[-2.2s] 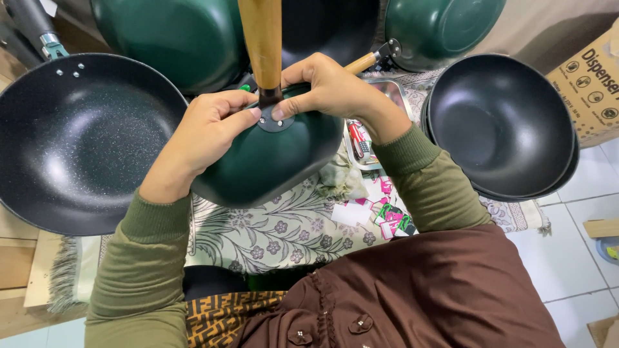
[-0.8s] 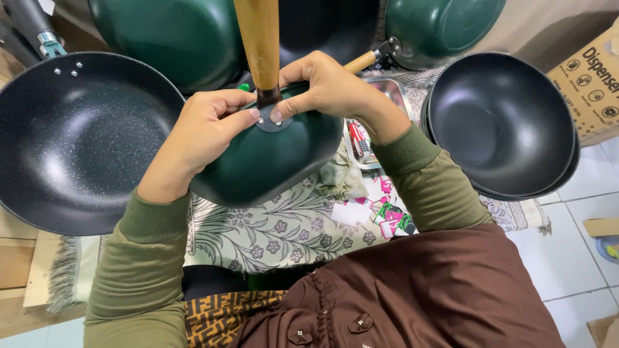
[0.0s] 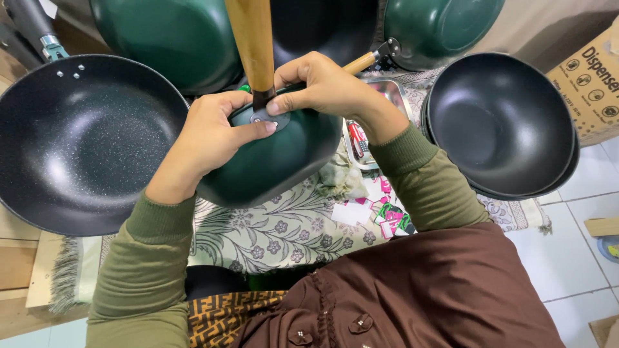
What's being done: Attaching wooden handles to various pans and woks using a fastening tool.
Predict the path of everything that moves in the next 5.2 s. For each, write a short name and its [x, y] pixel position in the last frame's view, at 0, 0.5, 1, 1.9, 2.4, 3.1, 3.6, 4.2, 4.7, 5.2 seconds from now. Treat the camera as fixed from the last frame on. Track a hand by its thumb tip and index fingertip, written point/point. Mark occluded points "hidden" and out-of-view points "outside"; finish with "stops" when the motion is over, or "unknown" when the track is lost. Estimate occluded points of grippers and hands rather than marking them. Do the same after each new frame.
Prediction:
green wok with wooden handle: [271, 153] [271, 152] [266, 139] [260, 129] [257, 131] [257, 133] [259, 135] [256, 132] stops
clear plastic cup of screws: hidden hidden hidden hidden hidden [338, 110] [338, 129] [331, 148] [324, 162] [317, 164]
left hand: [267, 130]/[265, 112] [265, 128]/[265, 107] [248, 121]/[247, 105] [244, 107]/[233, 99] [242, 107]/[231, 99] [242, 108]/[231, 102] [247, 112]/[236, 104] [239, 102]/[229, 96] stops
right hand: [276, 114]/[267, 101] [268, 115]/[264, 101] [320, 27]/[317, 36] [310, 97]/[308, 102] [307, 90]/[306, 93] [363, 102]/[358, 99] [358, 122]/[356, 108] [349, 135]/[342, 125] [341, 149]/[332, 142] [333, 153]/[333, 143]

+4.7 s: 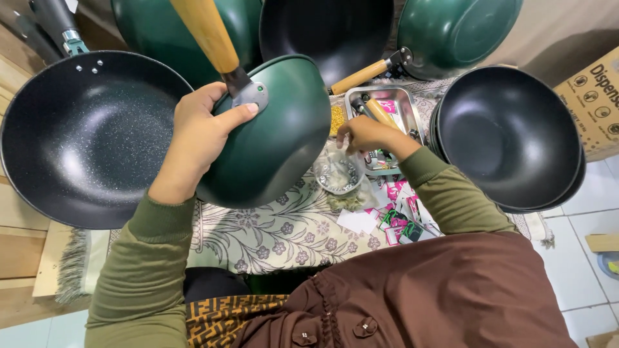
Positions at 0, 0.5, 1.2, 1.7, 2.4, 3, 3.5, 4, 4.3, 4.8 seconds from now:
green wok with wooden handle: [268, 134] [268, 132] [270, 133] [271, 133] [270, 134] [271, 137] [272, 137] [277, 145] stops
left hand: [255, 106]/[245, 98] [254, 104]/[242, 97] [257, 104]/[245, 97] [260, 107]/[247, 99] [258, 109]/[246, 101] [263, 114]/[251, 104] [265, 122]/[256, 107] [264, 132]/[258, 111] [262, 133]/[257, 116] [263, 137]/[259, 121]
right hand: [350, 154]/[341, 147] [342, 158]/[342, 149] [330, 178]/[330, 171] [325, 168]/[328, 167] [328, 160]/[334, 158] [322, 161]/[329, 161] [349, 141]/[349, 133] [273, 76]/[262, 70] [268, 95]/[245, 96] [270, 96]/[247, 108]

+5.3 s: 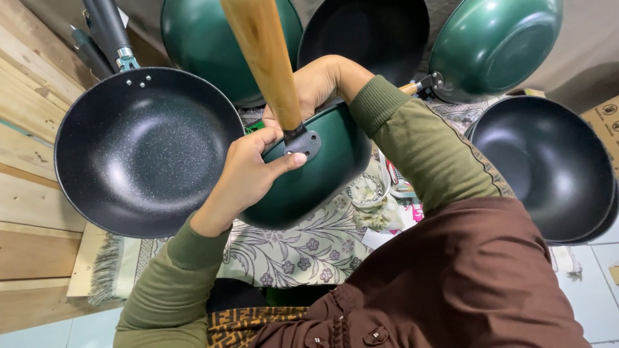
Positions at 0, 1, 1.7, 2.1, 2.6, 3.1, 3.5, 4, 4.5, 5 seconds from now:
green wok with wooden handle: [310, 172] [311, 176] [317, 179] [317, 182] [309, 193] [306, 196] [304, 166] stops
left hand: [299, 161]/[294, 148] [307, 163]/[295, 158] [310, 167]/[298, 164] [311, 171]/[297, 169] [314, 179]/[300, 181] [315, 184]/[307, 184] [306, 155]/[295, 166] [299, 151]/[282, 168] stops
right hand: [306, 130]/[285, 133] [299, 138]/[279, 139] [303, 147]/[282, 144] [328, 152]/[266, 128] [320, 169]/[277, 136] [320, 175]/[306, 150] [361, 129]/[363, 123] [357, 177]/[359, 178] stops

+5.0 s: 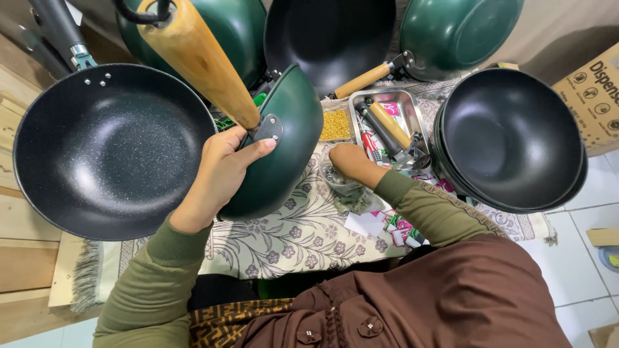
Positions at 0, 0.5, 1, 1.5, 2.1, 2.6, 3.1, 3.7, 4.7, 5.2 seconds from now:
green wok with wooden handle: [280, 150] [278, 148] [275, 156] [275, 170] stops
left hand: [279, 136]/[259, 158] [276, 137]/[260, 157] [281, 139]/[265, 159] [283, 148]/[271, 162] [284, 149]/[273, 163] [286, 152]/[273, 165] stops
right hand: [338, 158]/[340, 162] [339, 163]/[341, 162] [319, 122]/[325, 116] [297, 139]/[291, 136] [292, 140]/[289, 139] [293, 141]/[295, 143] [291, 147]/[298, 145] [293, 158]/[296, 144] [296, 144]/[294, 145] [295, 144]/[292, 140]

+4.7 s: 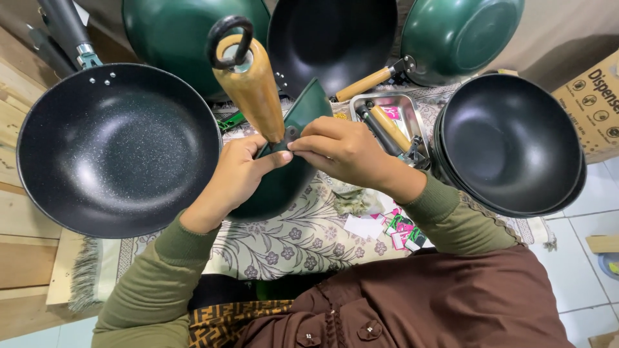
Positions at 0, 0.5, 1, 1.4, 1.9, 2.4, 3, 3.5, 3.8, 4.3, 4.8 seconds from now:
left hand: [290, 154]/[276, 166] [291, 152]/[278, 165] [290, 151]/[280, 163] [290, 150]/[279, 161] [291, 149]/[283, 159] [292, 150]/[281, 160] [292, 153]/[282, 161] [292, 153]/[284, 162] [292, 150]/[282, 161] [291, 151]/[282, 161] [292, 154]/[289, 159]
right hand: [298, 144]/[296, 145] [297, 143]/[294, 140] [298, 145]/[297, 143] [299, 145]/[294, 142] [295, 147]/[297, 146] [293, 150]/[289, 144] [291, 151]/[300, 149] [295, 157]/[291, 138] [295, 150]/[292, 145] [293, 152]/[296, 151] [293, 157]/[293, 151]

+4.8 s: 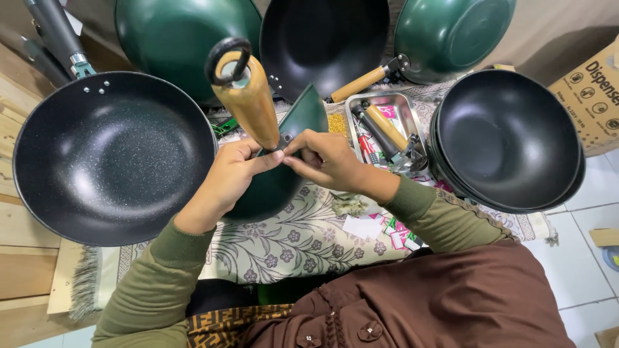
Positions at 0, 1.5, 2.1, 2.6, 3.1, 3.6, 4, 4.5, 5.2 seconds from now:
green wok with wooden handle: [272, 175] [286, 173] stops
left hand: [287, 153]/[284, 158] [285, 146]/[283, 156] [265, 148]/[269, 138] [259, 151]/[266, 138] [263, 156]/[267, 155] [258, 156]/[270, 151] stops
right hand: [288, 156]/[287, 151] [282, 128]/[300, 132] [278, 128]/[293, 136] [276, 127]/[283, 137] stops

